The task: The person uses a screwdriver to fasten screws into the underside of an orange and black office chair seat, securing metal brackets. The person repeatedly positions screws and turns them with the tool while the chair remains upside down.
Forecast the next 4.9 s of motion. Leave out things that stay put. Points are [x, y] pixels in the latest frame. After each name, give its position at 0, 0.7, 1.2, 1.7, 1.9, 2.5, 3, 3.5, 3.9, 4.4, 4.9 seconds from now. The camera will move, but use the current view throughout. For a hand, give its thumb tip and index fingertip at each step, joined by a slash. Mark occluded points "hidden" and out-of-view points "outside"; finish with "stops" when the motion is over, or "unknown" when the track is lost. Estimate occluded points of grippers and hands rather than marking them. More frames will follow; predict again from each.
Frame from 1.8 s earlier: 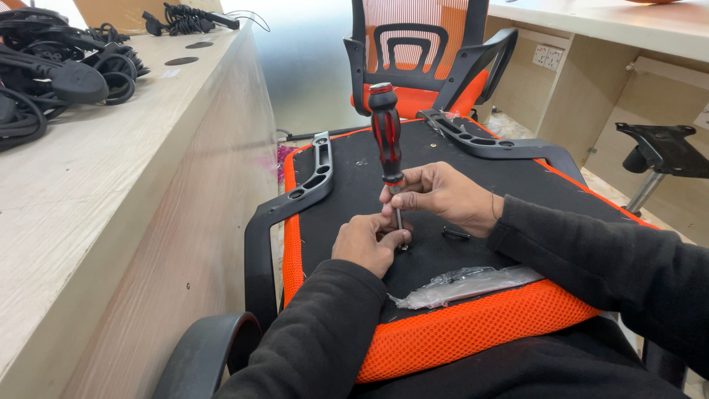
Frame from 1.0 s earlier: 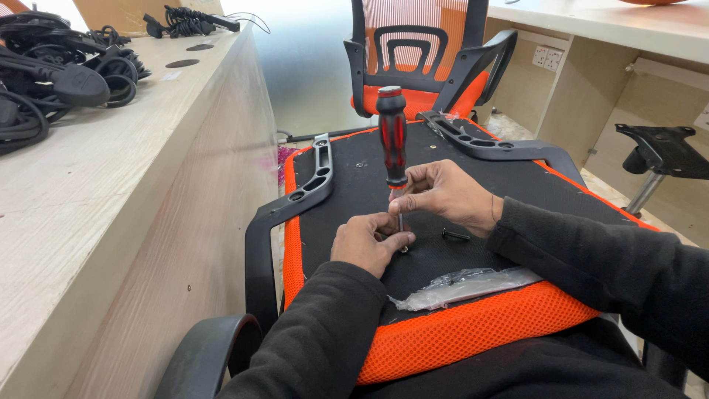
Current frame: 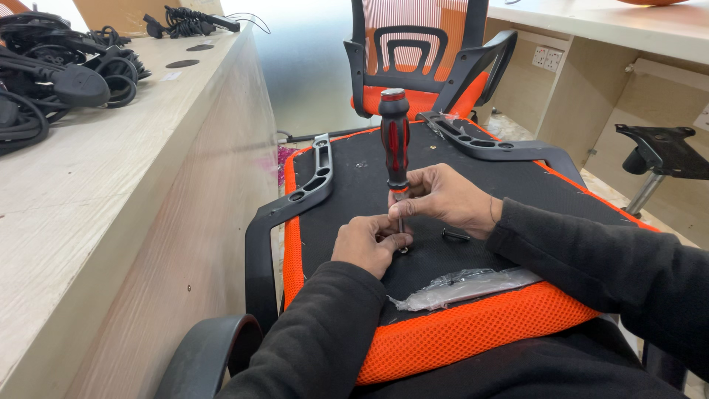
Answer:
red and black screwdriver: [397, 164] [396, 163] [392, 161] [402, 120] [404, 110] [393, 87] [372, 83] [363, 84] [359, 86] [356, 87] [362, 90]
black bolt: [403, 248] [403, 248] [403, 247] [385, 203] [379, 188] [363, 150] hidden hidden hidden hidden hidden
left hand: [405, 238]/[407, 235] [406, 242]/[406, 237] [409, 239]/[407, 234] [392, 219]/[394, 218] [381, 202]/[384, 204] [353, 151]/[357, 133] [363, 140]/[360, 123] [368, 147]/[363, 130] [367, 138]/[366, 136] [367, 142]/[367, 138] [370, 136]/[366, 131]
right hand: [396, 211]/[391, 205] [395, 209]/[392, 205] [395, 206]/[392, 203] [399, 143]/[399, 152] [398, 132]/[397, 139] [385, 108]/[384, 113] [366, 107]/[365, 107] [361, 111]/[361, 110] [354, 111]/[352, 102] [360, 90]/[348, 103] [364, 96]/[353, 105]

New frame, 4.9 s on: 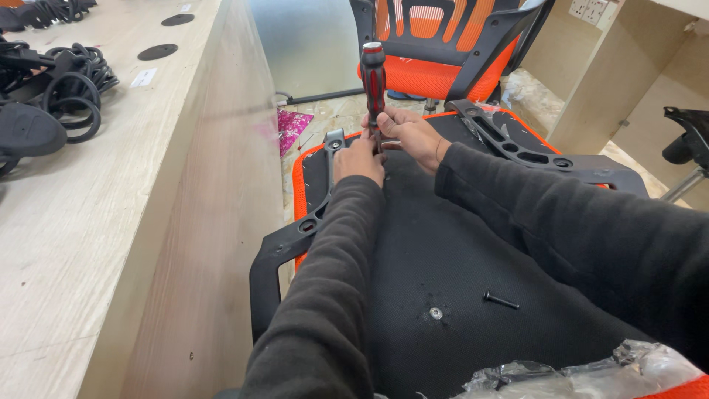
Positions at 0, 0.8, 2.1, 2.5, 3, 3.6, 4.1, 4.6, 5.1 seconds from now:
left hand: [384, 157]/[378, 148] [382, 162]/[370, 158] [384, 169]/[375, 162] stops
right hand: [378, 113]/[363, 123] [366, 140]/[368, 139] [367, 143]/[368, 141] [371, 136]/[366, 138] [371, 133]/[364, 137] [365, 139]/[365, 137] [367, 137]/[369, 133] [364, 138]/[366, 138] [364, 138]/[366, 141]

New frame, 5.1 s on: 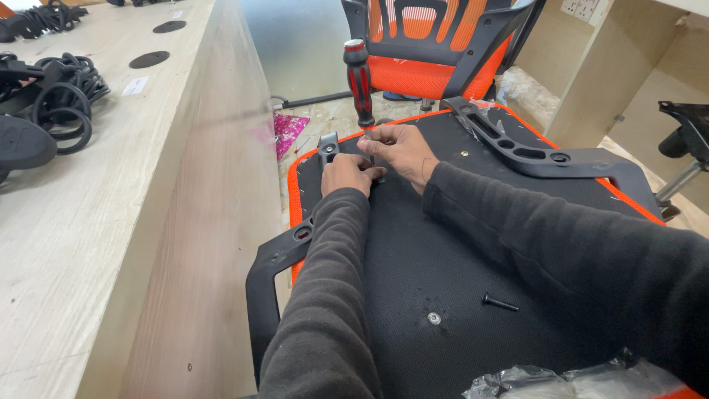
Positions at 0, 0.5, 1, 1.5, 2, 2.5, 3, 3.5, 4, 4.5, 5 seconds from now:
red and black screwdriver: [363, 105] [357, 110] [357, 106] [365, 101] [363, 100] [361, 100] [359, 99] [360, 100] [370, 92] [382, 103] [377, 106]
left hand: [382, 171]/[371, 169] [380, 173]/[370, 167] [381, 170]/[375, 165] [380, 170]/[372, 164] [379, 166]/[370, 159] [382, 168]/[369, 162] [381, 168]/[371, 162] [381, 167]/[369, 161] [372, 158]/[365, 151] [353, 152]/[360, 154] [348, 151]/[354, 155]
right hand: [361, 144]/[364, 147] [358, 148]/[359, 148] [362, 142]/[362, 144] [365, 142]/[364, 141] [366, 141]/[365, 138] [365, 143]/[365, 141] [364, 143]/[363, 141] [362, 142]/[363, 141] [378, 127]/[363, 134] [370, 178]/[365, 173] [379, 179]/[364, 180]

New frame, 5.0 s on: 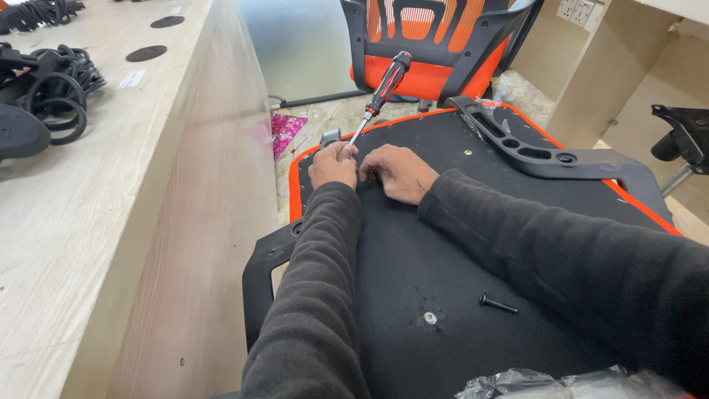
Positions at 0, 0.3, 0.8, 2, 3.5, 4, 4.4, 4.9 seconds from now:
right hand: [378, 175]/[364, 176] [383, 178]/[365, 176] [372, 175]/[372, 170] [380, 169]/[364, 166] [372, 169]/[370, 169] [384, 171]/[364, 171] [374, 162]/[365, 160] [367, 171]/[366, 166]

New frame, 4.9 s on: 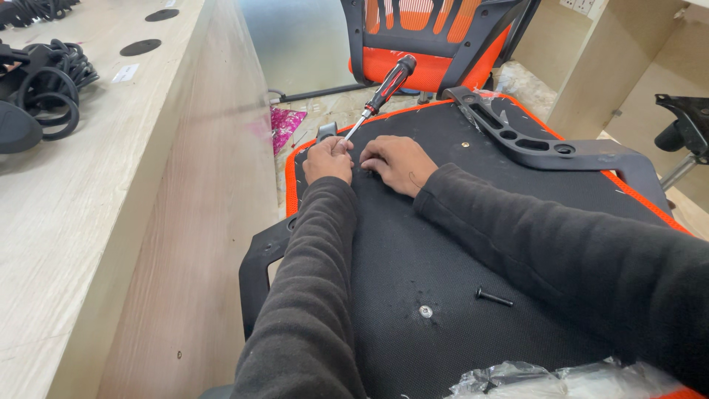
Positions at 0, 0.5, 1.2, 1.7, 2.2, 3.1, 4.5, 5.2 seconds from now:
red and black screwdriver: [378, 100] [376, 101] [376, 101] [377, 101] [377, 101] [369, 97] [557, 142] [629, 164]
black bolt: [371, 172] [369, 169] [370, 165] [370, 172] [371, 169] [356, 178] [494, 250] hidden
left hand: [341, 141]/[349, 148] [340, 141]/[348, 149] [341, 141]/[349, 149] [341, 143]/[349, 150] [341, 141]/[349, 150] [337, 140]/[346, 149] [485, 198]/[495, 204] [488, 246]/[489, 236]
right hand: [365, 166]/[364, 161] [371, 164]/[359, 166] [374, 161]/[358, 160] [370, 165]/[371, 162] [378, 170]/[361, 169] [364, 178]/[359, 172] [533, 176]/[500, 164] [600, 204]/[584, 213]

